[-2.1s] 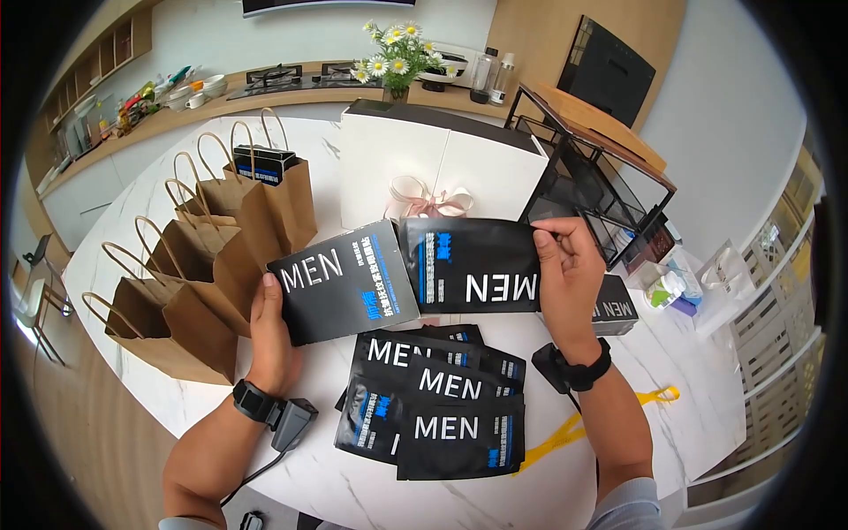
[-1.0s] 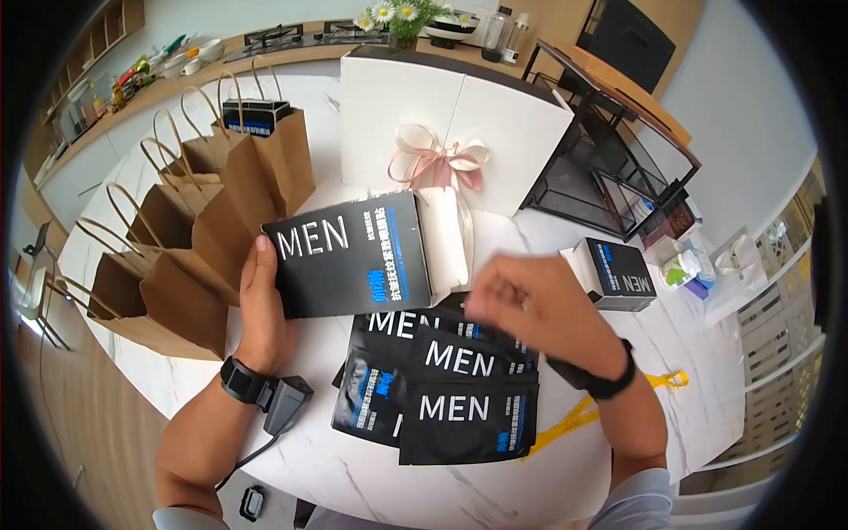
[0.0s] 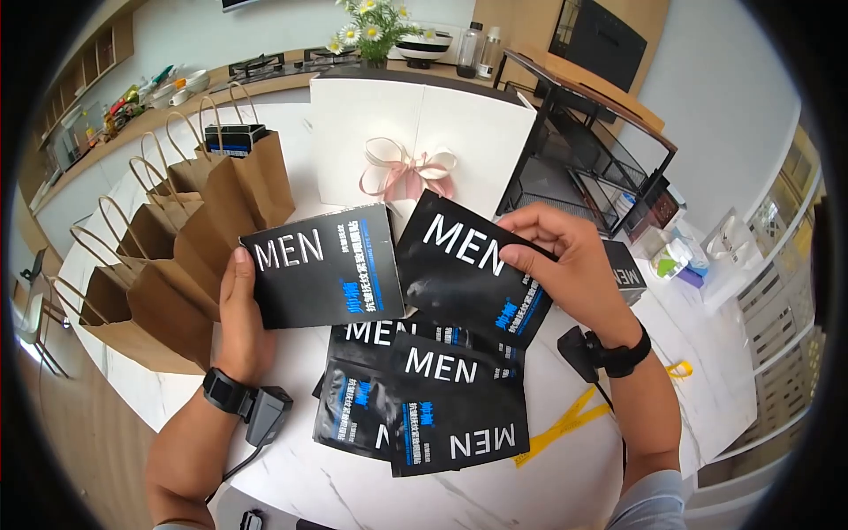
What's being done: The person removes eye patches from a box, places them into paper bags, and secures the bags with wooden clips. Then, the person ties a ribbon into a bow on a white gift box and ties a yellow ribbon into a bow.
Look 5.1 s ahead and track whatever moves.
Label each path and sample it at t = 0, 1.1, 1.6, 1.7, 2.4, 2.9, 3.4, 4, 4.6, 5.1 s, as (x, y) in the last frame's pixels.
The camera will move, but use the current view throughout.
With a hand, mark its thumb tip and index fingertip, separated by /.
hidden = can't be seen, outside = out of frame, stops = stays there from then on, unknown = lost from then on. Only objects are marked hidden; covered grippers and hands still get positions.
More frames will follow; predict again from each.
black MEN eye patch box: (322, 266) (337, 285) (326, 273) (324, 272) (328, 273) (330, 272) (339, 286) (337, 282) (324, 267) (326, 267)
black MEN eye patch sachet: (460, 431) (460, 431) (450, 400) (454, 397) (462, 274) (478, 253) (438, 299) hidden hidden hidden
black MEN eye patch sachet: (356, 411) (356, 411) (356, 411) (356, 411) (356, 411) (356, 411) (356, 411) (356, 411) (391, 397) (468, 270)
left hand: (237, 246)/(270, 242) (251, 246)/(286, 252) (245, 246)/(277, 243) (239, 246)/(273, 241) (241, 247)/(274, 244) (242, 247)/(273, 246) (253, 245)/(285, 250) (251, 245)/(284, 247) (237, 244)/(270, 240) (239, 245)/(273, 242)
right hand: (503, 256)/(496, 230) (414, 280)/(404, 265) (473, 411)/(466, 355) (475, 401)/(472, 352) (501, 270)/(499, 241) (520, 255)/(518, 227) (443, 282)/(455, 252) (423, 293)/(417, 286) (450, 360)/(455, 339) (550, 245)/(544, 223)

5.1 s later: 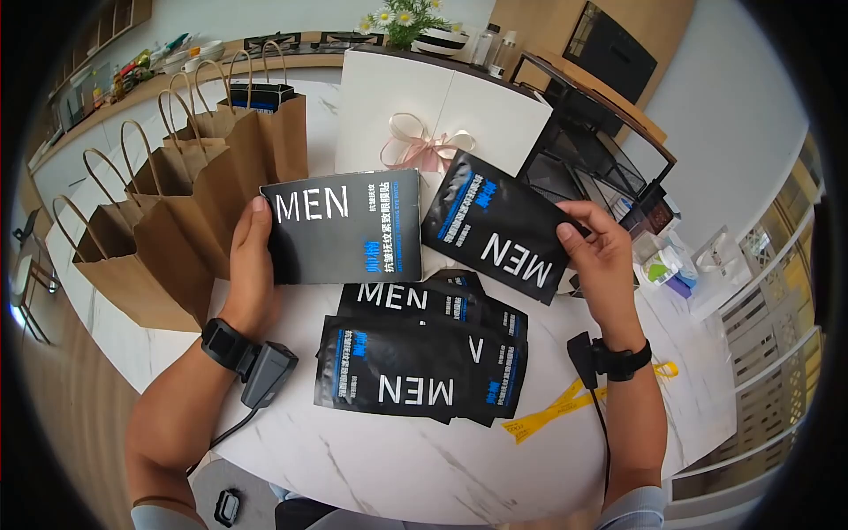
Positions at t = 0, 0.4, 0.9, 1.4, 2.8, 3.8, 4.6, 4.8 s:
black MEN eye patch box: (343, 228) (345, 229) (343, 228) (343, 229) (360, 252) (341, 224) stops
black MEN eye patch sachet: (498, 227) (497, 224) (506, 208) (491, 244) hidden hidden hidden hidden
black MEN eye patch sachet: (391, 368) (391, 368) (391, 368) (391, 368) (391, 368) (518, 202) (504, 214) (493, 239)
right hand: (561, 224)/(556, 205) (553, 223)/(546, 210) (557, 211)/(553, 197) (538, 234)/(530, 222) (445, 253)/(440, 247) (570, 218)/(574, 201) (552, 227)/(555, 214) (539, 239)/(541, 225)

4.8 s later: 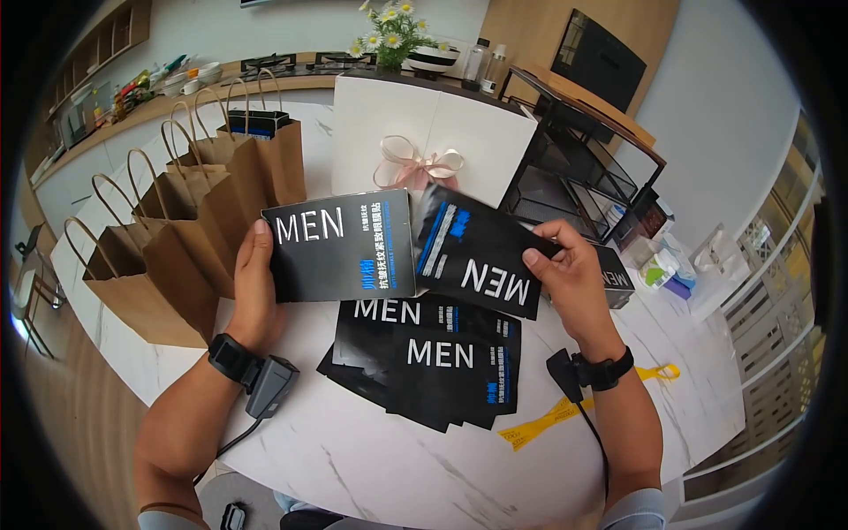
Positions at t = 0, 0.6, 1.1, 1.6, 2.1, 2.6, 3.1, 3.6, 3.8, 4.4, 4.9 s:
black MEN eye patch box: (339, 246) (338, 246) (344, 253) (342, 256) (350, 264) (351, 260) (341, 256) (349, 261) (353, 259) (350, 260) (344, 240)
black MEN eye patch sachet: (482, 253) (476, 253) (480, 260) (443, 260) hidden hidden hidden hidden hidden hidden hidden
left hand: (260, 217)/(293, 218) (258, 218)/(289, 220) (265, 218)/(294, 223) (264, 217)/(293, 223) (271, 221)/(304, 224) (288, 229)/(324, 237) (288, 231)/(328, 235) (292, 234)/(328, 240) (294, 233)/(328, 240) (298, 230)/(332, 236) (282, 219)/(314, 214)
right hand: (526, 251)/(528, 237) (520, 243)/(521, 232) (525, 245)/(519, 233) (469, 247)/(468, 235) (422, 260)/(420, 254) (408, 349)/(450, 173) (384, 335)/(381, 215) (415, 313)/(403, 206) (410, 313)/(402, 209) (391, 330)/(388, 205) (377, 223)/(429, 136)

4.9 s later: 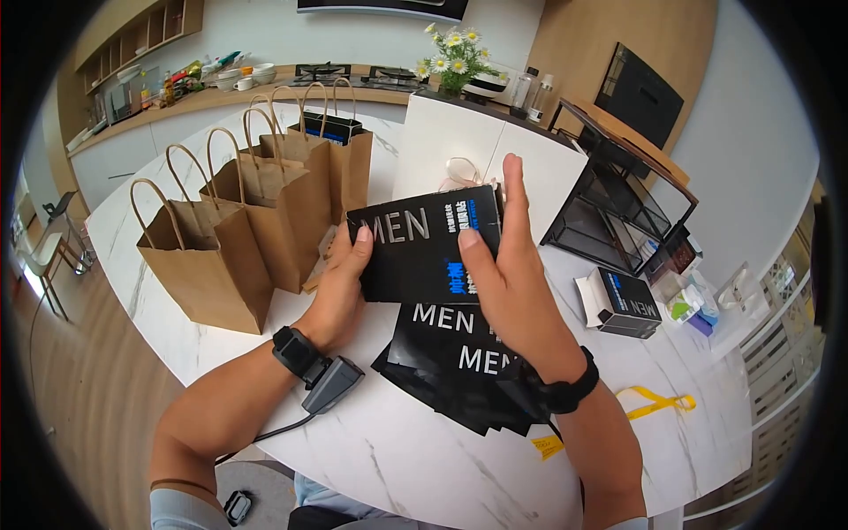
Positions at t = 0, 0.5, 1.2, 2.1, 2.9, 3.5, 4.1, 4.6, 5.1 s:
black MEN eye patch box: (424, 246) (436, 221) (287, 64) (266, 149) (293, 148) stops
black MEN eye patch box: (627, 299) (627, 299) (627, 299) (627, 299) (627, 299) (626, 303) (530, 233) (416, 245) (413, 238)
left hand: (360, 221)/(387, 221) (374, 227)/(389, 211) (368, 235)/(390, 234) (371, 234)/(393, 235) (384, 240)/(403, 240) (383, 239)/(405, 246) (388, 233)/(413, 227) (344, 211)/(368, 209) (337, 211)/(363, 212)
right hand: (464, 234)/(509, 164) (474, 174)/(490, 136) (299, 20)/outside (277, 155)/(280, 137) (594, 272)/(590, 257) (628, 325)/(613, 296) (570, 169)/(584, 185) (469, 240)/(470, 191) (519, 264)/(523, 244)

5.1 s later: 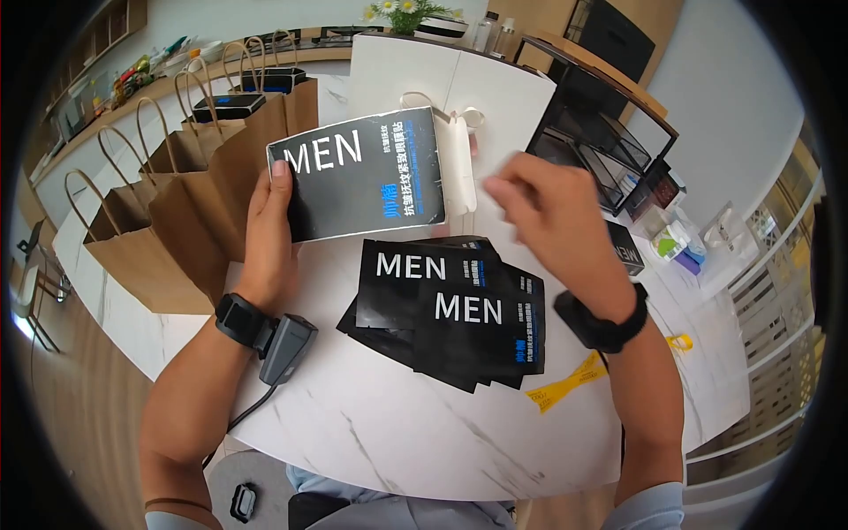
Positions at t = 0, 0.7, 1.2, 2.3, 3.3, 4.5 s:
black MEN eye patch box: (360, 175) (356, 185) (360, 192) (370, 205) (373, 203) (360, 191)
black MEN eye patch sachet: (476, 330) (570, 194) (518, 201) (454, 208) hidden hidden
black MEN eye patch sachet: (419, 282) (419, 282) (419, 282) (419, 282) (419, 282) (444, 267)
left hand: (277, 162)/(309, 161) (278, 167)/(311, 168) (282, 169)/(312, 171) (290, 171)/(318, 178) (295, 166)/(317, 171) (287, 166)/(309, 164)
right hand: (486, 191)/(490, 169) (589, 207)/(589, 181) (540, 200)/(540, 176) (477, 201)/(463, 195) (452, 216)/(457, 222) (478, 267)/(488, 235)

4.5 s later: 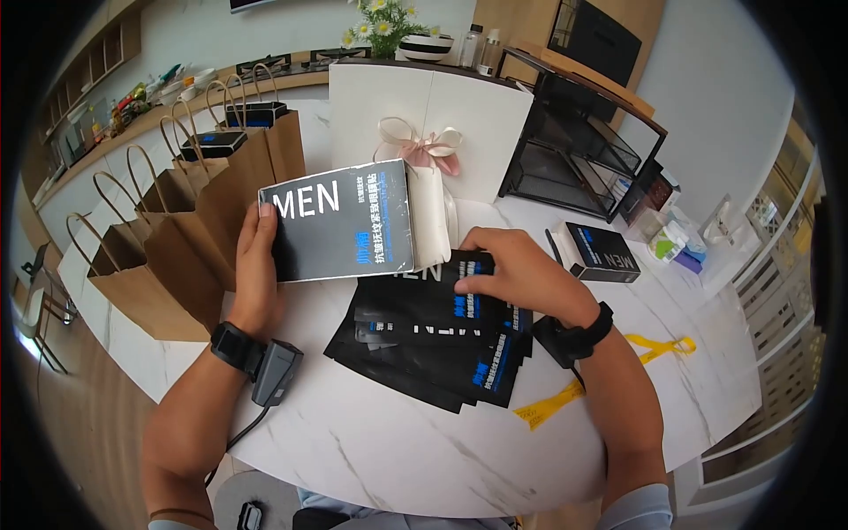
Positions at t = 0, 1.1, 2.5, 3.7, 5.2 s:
black MEN eye patch box: (338, 223) (348, 238) (342, 229) (351, 245) (342, 228)
black MEN eye patch sachet: (427, 290) (482, 245) hidden hidden hidden
black MEN eye patch sachet: (417, 333) (417, 333) (450, 285) (492, 264) hidden
right hand: (460, 289)/(470, 256) (511, 231)/(518, 216) (480, 303)/(474, 249) (513, 250)/(509, 240) (543, 183)/(547, 171)

